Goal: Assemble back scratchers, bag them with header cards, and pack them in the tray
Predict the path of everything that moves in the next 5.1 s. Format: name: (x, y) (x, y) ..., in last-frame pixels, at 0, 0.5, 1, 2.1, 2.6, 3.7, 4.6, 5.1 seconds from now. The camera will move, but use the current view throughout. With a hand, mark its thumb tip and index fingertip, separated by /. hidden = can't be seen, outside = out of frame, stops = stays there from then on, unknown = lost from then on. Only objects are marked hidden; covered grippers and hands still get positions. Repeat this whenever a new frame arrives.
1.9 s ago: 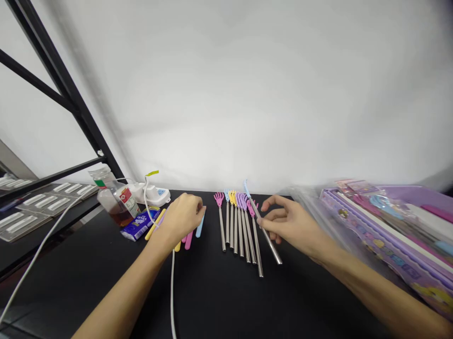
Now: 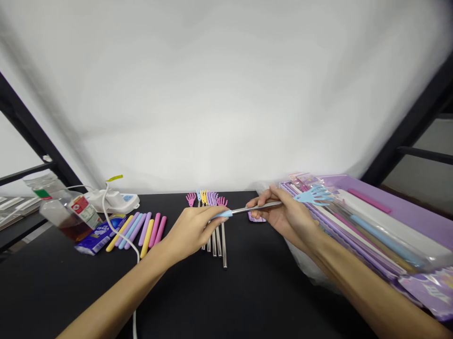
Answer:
metal back scratcher with blue claw: (276, 203) (246, 205) (245, 208) (243, 214) (238, 212) (266, 182) (284, 185) (259, 191)
light blue handle grip: (218, 216) (202, 209) (214, 213) (213, 217) hidden hidden (146, 203) (155, 208)
left hand: (225, 219)/(231, 211) (204, 210)/(208, 205) (218, 218)/(223, 212) (224, 219)/(227, 218) (230, 218)/(232, 214) (182, 196)/(184, 194) (189, 198)/(192, 198) (199, 199)/(203, 198)
right hand: (266, 185)/(262, 206) (266, 197)/(265, 197) (258, 204)/(259, 207) (247, 214)/(248, 225) (251, 211)/(246, 206) (326, 164)/(333, 171) (307, 178)/(302, 180) (281, 182)/(281, 182)

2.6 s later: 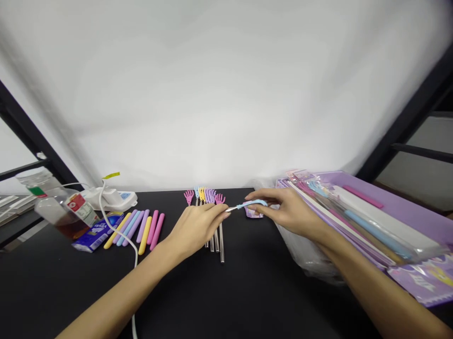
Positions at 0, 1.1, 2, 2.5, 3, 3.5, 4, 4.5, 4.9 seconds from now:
metal back scratcher with blue claw: (235, 208) (263, 179) (280, 182) (256, 188) (236, 194) (232, 194) (244, 184) (255, 184) (256, 185)
light blue handle grip: hidden hidden (143, 200) (154, 205) (152, 212) (175, 205) (164, 199) (147, 193) (141, 198)
left hand: (227, 214)/(230, 211) (180, 193)/(182, 191) (187, 195)/(189, 195) (197, 196)/(201, 195) (210, 202)/(210, 200) (212, 202)/(207, 200) (204, 197)/(205, 193) (181, 189)/(182, 192) (187, 193)/(194, 191)
right hand: (248, 207)/(243, 202) (322, 162)/(328, 169) (304, 175)/(298, 177) (278, 179)/(278, 179) (262, 180)/(267, 186) (259, 180)/(262, 189) (284, 169)/(292, 182) (309, 170)/(304, 177) (324, 169)/(314, 175)

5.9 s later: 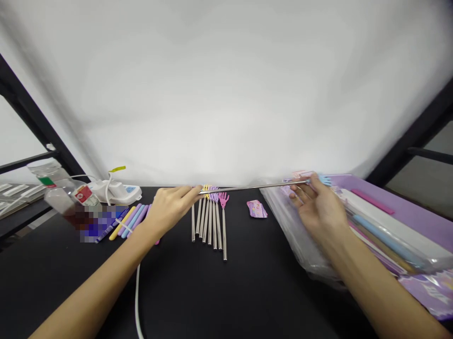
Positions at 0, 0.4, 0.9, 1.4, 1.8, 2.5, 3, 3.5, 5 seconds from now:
metal back scratcher with blue claw: (253, 187) (238, 191) (238, 195) (240, 206) (242, 199) (235, 183) (235, 183) hidden (237, 195)
light blue handle grip: (162, 193) (177, 196) hidden hidden hidden (224, 219) (254, 218) hidden (274, 198)
clear plastic bag: hidden hidden hidden hidden hidden (223, 199) (212, 208) (193, 193) (201, 192)
left hand: (204, 196)/(204, 188) (207, 197)/(213, 188) (230, 204)/(231, 200) (233, 212)/(236, 205) (235, 207)/(237, 206) (219, 187)/(230, 191) (211, 194)/(195, 169) (199, 187)/(184, 171) (204, 191)/(183, 176)
right hand: (304, 173)/(301, 178) (280, 173)/(277, 180) (253, 192)/(248, 170) (297, 216)/(287, 201) (297, 203)/(287, 197) (229, 213)/(231, 219) (247, 213)/(243, 216) unknown

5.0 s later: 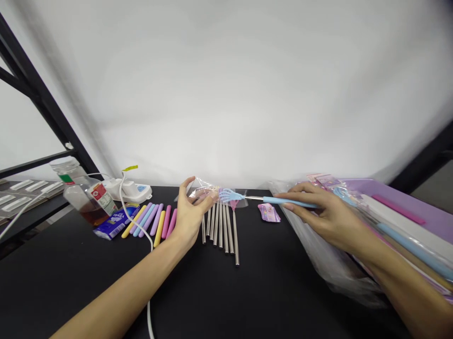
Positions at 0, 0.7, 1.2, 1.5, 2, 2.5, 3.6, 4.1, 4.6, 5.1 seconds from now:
metal back scratcher with blue claw: (251, 198) (219, 202) (221, 188) (219, 188) (224, 187) (225, 196) (252, 268) (253, 274) (253, 276) (251, 277)
light blue handle grip: (291, 202) (251, 220) (241, 216) (235, 211) (245, 220) (246, 226) (270, 321) (266, 322) (266, 322) (258, 321)
clear plastic bag: (212, 193) (209, 191) (230, 200) (226, 198) (226, 191) (229, 202) (258, 279) (257, 281) (257, 283) (253, 283)
pink and purple header card: (269, 213) (269, 213) (269, 213) (269, 213) (269, 213) (269, 213) (269, 213) (269, 212) (269, 212) (249, 193)
left hand: (217, 193)/(194, 177) (227, 197)/(222, 192) (250, 216)/(248, 205) (241, 210)/(231, 199) (251, 232)/(246, 217) (221, 188)/(219, 177) (246, 215)/(235, 189) (253, 227)/(243, 195) (254, 227)/(245, 194) (253, 228)/(241, 190)
right hand: (283, 204)/(273, 199) (266, 239)/(255, 226) (255, 235)/(264, 221) (262, 240)/(257, 236) (252, 218)/(260, 217) (254, 235)/(262, 239) (269, 223)/(261, 204) (270, 217)/(260, 204) (272, 213)/(264, 201) (254, 197)/(252, 181)

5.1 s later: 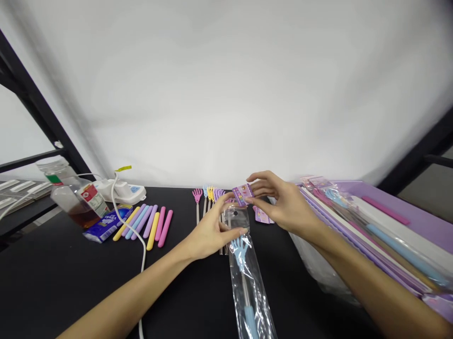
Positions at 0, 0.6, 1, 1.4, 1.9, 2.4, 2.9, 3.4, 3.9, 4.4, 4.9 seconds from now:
metal back scratcher with blue claw: (244, 280) (242, 281) (241, 282) (237, 279) (233, 270) (237, 262) (258, 223) (354, 188) (349, 208) (343, 208) (343, 208)
light blue handle grip: (251, 324) (246, 324) (246, 326) (236, 323) (232, 315) (243, 310) (306, 273) (413, 227) (403, 251) (390, 246) (390, 246)
clear plastic bag: (246, 285) (243, 286) (243, 286) (239, 286) (235, 280) (239, 276) (284, 254) (385, 208) (378, 230) (368, 228) (368, 228)
pink and purple header card: (243, 195) (237, 208) (238, 211) (245, 211) (241, 210) (234, 206) (231, 181) (322, 156) (318, 181) (314, 182) (314, 182)
left hand: (248, 230)/(236, 192) (246, 232)/(236, 192) (246, 232)/(235, 191) (250, 230)/(231, 192) (247, 224)/(228, 195) (242, 219)/(227, 193) (246, 188)/(230, 171) (323, 198)/(313, 182) (335, 216)/(332, 212) (242, 194)/(242, 201) (200, 202)/(201, 206)
right hand: (248, 199)/(247, 183) (244, 206)/(233, 200) (243, 206)/(238, 205) (247, 207)/(246, 209) (243, 207)/(243, 206) (243, 202)/(240, 202) (266, 225)/(276, 218) (361, 199)/(360, 196) (359, 210)/(364, 218) (266, 194)/(265, 193) (233, 229)/(235, 225)

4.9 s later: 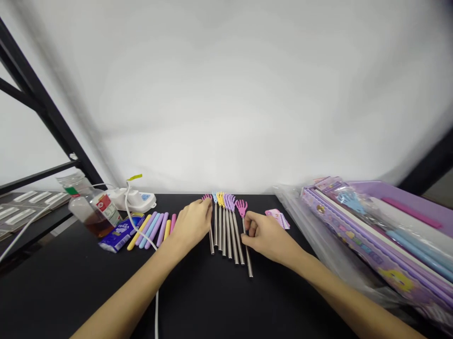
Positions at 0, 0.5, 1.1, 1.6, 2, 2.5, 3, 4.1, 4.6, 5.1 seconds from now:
metal back scratcher with pink claw: (246, 238) (253, 232) (259, 211) (312, 205) (312, 206) (311, 207) (314, 209) (285, 211) (288, 215) (281, 207)
pink handle grip: (173, 226) (173, 226) (175, 221) (239, 216) (240, 216) (238, 216) (243, 226) (241, 216) (247, 224) (245, 217)
left hand: (211, 207)/(212, 211) (205, 225)/(212, 212) (193, 219)/(202, 209) (241, 221)/(246, 210) (240, 221)/(245, 211) (239, 221)/(244, 209) (250, 228)/(253, 224) (240, 218)/(249, 211) (257, 225)/(250, 238) (254, 218)/(253, 214)
right hand: (246, 235)/(248, 231) (255, 230)/(255, 226) (258, 209)/(268, 197) (305, 183)/(302, 204) (309, 182)/(302, 206) (308, 183)/(301, 206) (306, 183)/(298, 207) (294, 197)/(323, 213) (294, 194)/(316, 219) (290, 189)/(299, 196)

